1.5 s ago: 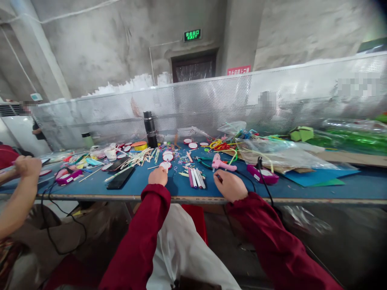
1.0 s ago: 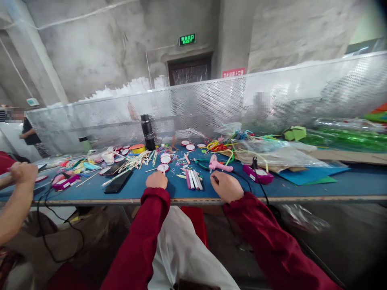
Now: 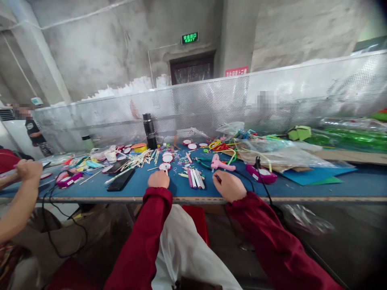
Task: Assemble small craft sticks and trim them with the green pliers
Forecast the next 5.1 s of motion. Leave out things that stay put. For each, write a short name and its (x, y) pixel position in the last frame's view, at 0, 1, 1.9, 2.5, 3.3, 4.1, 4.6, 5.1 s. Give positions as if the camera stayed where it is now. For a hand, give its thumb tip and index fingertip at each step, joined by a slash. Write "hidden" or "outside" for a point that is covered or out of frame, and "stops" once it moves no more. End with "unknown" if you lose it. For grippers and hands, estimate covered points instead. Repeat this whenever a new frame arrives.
thin wooden stick: (153, 168) (153, 168) (162, 172) (175, 189) (169, 195) (147, 181) (151, 174) (155, 174)
short flat craft stick: (167, 170) (167, 172) (167, 172) (167, 172) (167, 172) (166, 172) (164, 174) (162, 178)
left hand: (163, 174)/(164, 176) (149, 169)/(149, 167) (149, 179)/(148, 180) (159, 191)/(158, 192) (150, 197)/(150, 199) (145, 186)/(148, 186) (149, 176)/(152, 176) (154, 174)/(157, 175)
right hand: (215, 176)/(214, 180) (215, 176)/(215, 180) (215, 175)/(214, 176) (191, 188)/(189, 185) (187, 191)/(184, 192) (168, 176)/(171, 176) unknown

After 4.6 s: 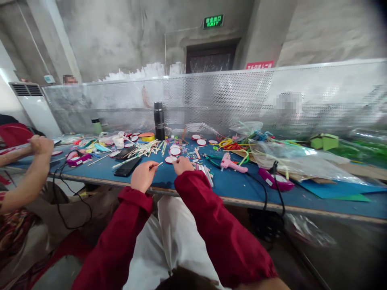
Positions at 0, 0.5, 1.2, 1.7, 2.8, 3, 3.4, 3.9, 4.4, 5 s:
thin wooden stick: (159, 164) (164, 165) (164, 164) (164, 163) (166, 168) (166, 167) (171, 174) (180, 182) (179, 175) (180, 167)
left hand: (157, 166)/(160, 166) (163, 165)/(166, 166) (164, 165)/(165, 166) (162, 165)/(164, 166) (163, 169)/(165, 169) (163, 169)/(165, 169) (169, 174)/(171, 176) (178, 182)/(180, 185) (176, 176)/(177, 181) (177, 168)/(178, 173)

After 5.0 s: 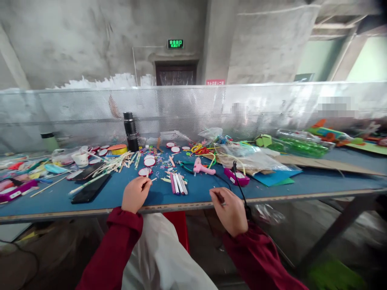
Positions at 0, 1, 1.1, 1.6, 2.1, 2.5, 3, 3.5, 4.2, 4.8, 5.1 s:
green-handled pliers: (187, 167) (187, 167) (187, 167) (181, 163) (188, 138) (206, 172) (178, 190) (173, 199) (172, 204) (169, 206) (169, 206)
thin wooden stick: (153, 180) (154, 181) (154, 180) (154, 180) (154, 181) (152, 179) (150, 177) (152, 173) (159, 184) (161, 189) (161, 190)
left hand: (150, 181)/(152, 186) (150, 182)/(152, 187) (150, 182)/(152, 187) (150, 181)/(152, 187) (150, 182)/(152, 186) (149, 181)/(150, 186) (147, 179)/(149, 184) (147, 176)/(149, 184) (156, 185)/(154, 195) (158, 190)/(156, 200) (157, 191)/(155, 202)
right hand: (212, 192)/(210, 194) (192, 169)/(192, 168) (188, 166)/(189, 165) (183, 164)/(185, 164) (193, 135)/(188, 141) (219, 165)/(203, 169) (176, 194)/(174, 187) (166, 207)/(165, 204) (169, 215)/(165, 203) (166, 216)/(163, 206) (165, 216)/(165, 214)

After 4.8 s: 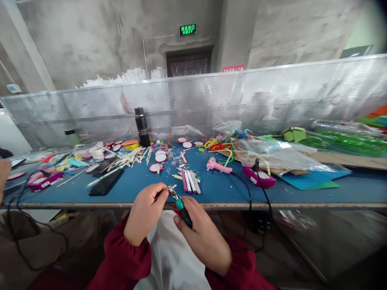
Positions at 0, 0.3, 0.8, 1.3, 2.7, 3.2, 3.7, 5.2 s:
green-handled pliers: (180, 206) (180, 207) (182, 211) (178, 193) hidden (178, 199) (173, 216) (187, 235)
thin wooden stick: (172, 188) (171, 189) (174, 194) (171, 176) (170, 181) (170, 187) (166, 200) (172, 215)
left hand: (168, 189)/(167, 199) (167, 190)/(165, 201) (170, 195)/(169, 206) (166, 177)/(167, 187) (168, 180)/(166, 191) (168, 185)/(167, 197) (162, 200)/(162, 212) (167, 216)/(174, 215)
right hand: (177, 216)/(174, 206) (175, 216)/(176, 215) (179, 218)/(178, 214) (175, 201)/(174, 196) unknown

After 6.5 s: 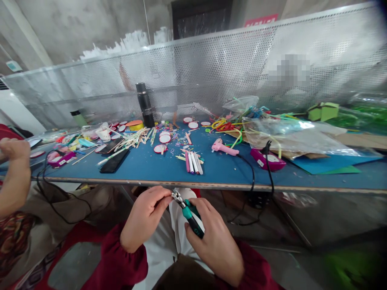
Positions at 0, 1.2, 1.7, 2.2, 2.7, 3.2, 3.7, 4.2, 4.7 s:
green-handled pliers: (188, 213) (183, 207) (184, 207) (184, 207) (180, 198) (177, 197) (178, 199) (176, 188) (175, 178)
thin wooden stick: (174, 195) (171, 191) (171, 192) (171, 192) (169, 183) (167, 181) (167, 181) (167, 172) (165, 162)
left hand: (171, 196)/(174, 200) (168, 193)/(171, 194) (168, 193)/(172, 192) (167, 192)/(172, 193) (165, 182)/(169, 184) (164, 180)/(167, 186) (163, 181)/(165, 189) (164, 173)/(167, 177) (163, 164)/(164, 169)
right hand: (191, 223)/(185, 204) (187, 220)/(184, 211) (189, 221)/(181, 196) (190, 222)/(181, 195) (184, 212)/(179, 200) (182, 213)/(174, 191) (180, 213)/(173, 192) (179, 202)/(175, 190) (176, 192)/(178, 187)

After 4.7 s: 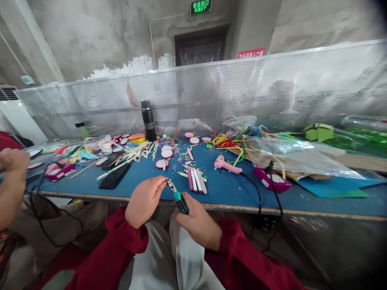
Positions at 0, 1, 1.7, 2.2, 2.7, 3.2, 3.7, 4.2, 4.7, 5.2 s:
green-handled pliers: (178, 198) (176, 203) (176, 203) (193, 225) (202, 231) (199, 229) (189, 225) (187, 227) stops
thin wooden stick: (168, 180) (166, 186) hidden hidden hidden (163, 169) (171, 199) (175, 206) stops
left hand: (165, 183)/(167, 188) (163, 185)/(162, 195) (164, 182)/(165, 190) (183, 178)/(179, 179) (174, 174)/(172, 178) (163, 171)/(166, 170) (171, 199)/(172, 202) (173, 206)/(175, 206) (173, 207)/(175, 208) (174, 209)/(177, 208)
right hand: (179, 214)/(181, 208) (178, 221)/(174, 212) (176, 209)/(169, 205) (193, 238)/(184, 225) (202, 249)/(188, 231) (197, 247)/(186, 228) (187, 242)/(181, 212) (190, 244)/(183, 212) (190, 243)/(183, 216) (192, 246)/(188, 233)

